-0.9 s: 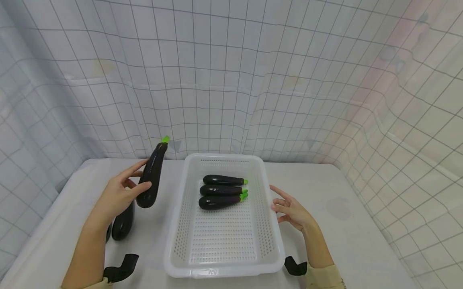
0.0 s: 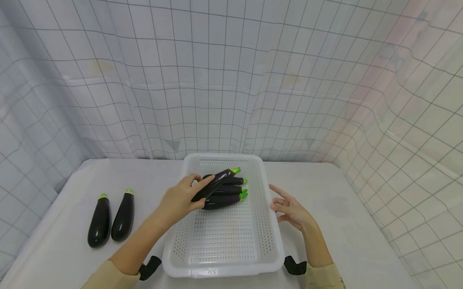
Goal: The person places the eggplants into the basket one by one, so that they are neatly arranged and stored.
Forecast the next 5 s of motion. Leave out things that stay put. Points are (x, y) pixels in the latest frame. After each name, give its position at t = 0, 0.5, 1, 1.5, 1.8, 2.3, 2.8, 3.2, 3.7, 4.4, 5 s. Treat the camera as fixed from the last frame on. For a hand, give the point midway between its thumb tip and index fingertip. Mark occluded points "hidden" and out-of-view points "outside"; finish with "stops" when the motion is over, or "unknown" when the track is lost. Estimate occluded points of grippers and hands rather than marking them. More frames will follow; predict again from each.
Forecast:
dark purple eggplant with green stem: (212, 186) (223, 200) (223, 211) (223, 214) stops
left hand: (203, 189) (214, 203) (216, 214) (215, 216) (212, 216) (212, 215) (215, 211) (204, 200) (171, 185) (108, 187) (67, 209)

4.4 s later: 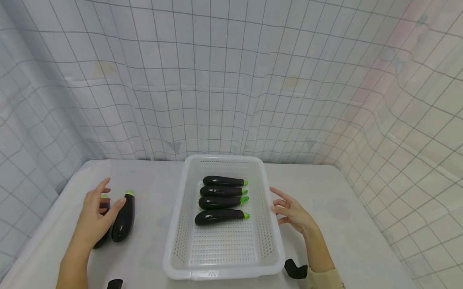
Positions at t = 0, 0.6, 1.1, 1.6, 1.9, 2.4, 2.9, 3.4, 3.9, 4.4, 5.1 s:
dark purple eggplant with green stem: (103, 222) (103, 222) (103, 222) (103, 222) (103, 222) (103, 222) (100, 220) (102, 211) (119, 197) (144, 183) (186, 181)
left hand: (109, 188) (68, 210) (74, 213) (82, 213) (86, 214) (89, 215) (89, 214) (91, 205) (107, 192) (134, 181) (178, 186)

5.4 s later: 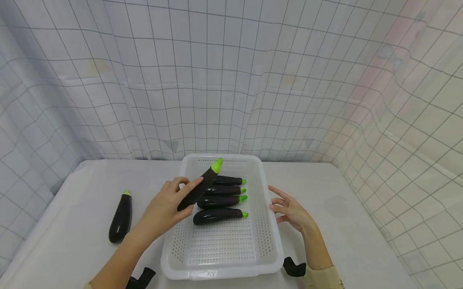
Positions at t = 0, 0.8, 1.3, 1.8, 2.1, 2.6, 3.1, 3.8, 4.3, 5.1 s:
dark purple eggplant with green stem: (200, 187) (225, 218) (223, 227) (220, 228) stops
left hand: (190, 192) (216, 222) (217, 233) (215, 232) (213, 231) (213, 232) (215, 230) (192, 199) (152, 188) (100, 197)

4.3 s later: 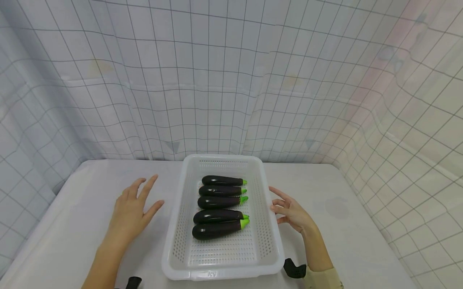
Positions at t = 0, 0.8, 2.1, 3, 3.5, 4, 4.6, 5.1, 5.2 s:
dark purple eggplant with green stem: (123, 217) (123, 217) (123, 217) (123, 218) (122, 217) (125, 209) (138, 192) (158, 188) (163, 188)
left hand: (153, 189) (102, 197) (105, 208) (112, 211) (112, 211) (116, 202) (128, 188) (149, 185) (154, 186)

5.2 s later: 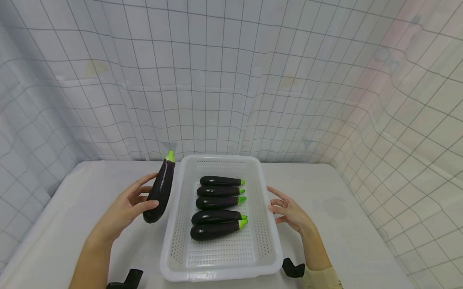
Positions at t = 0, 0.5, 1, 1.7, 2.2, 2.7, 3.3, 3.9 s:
dark purple eggplant with green stem: (161, 189) (186, 197) (210, 208) (226, 237) (225, 246) (222, 246) stops
left hand: (151, 187) (179, 197) (201, 213) (217, 241) (217, 251) (214, 251) stops

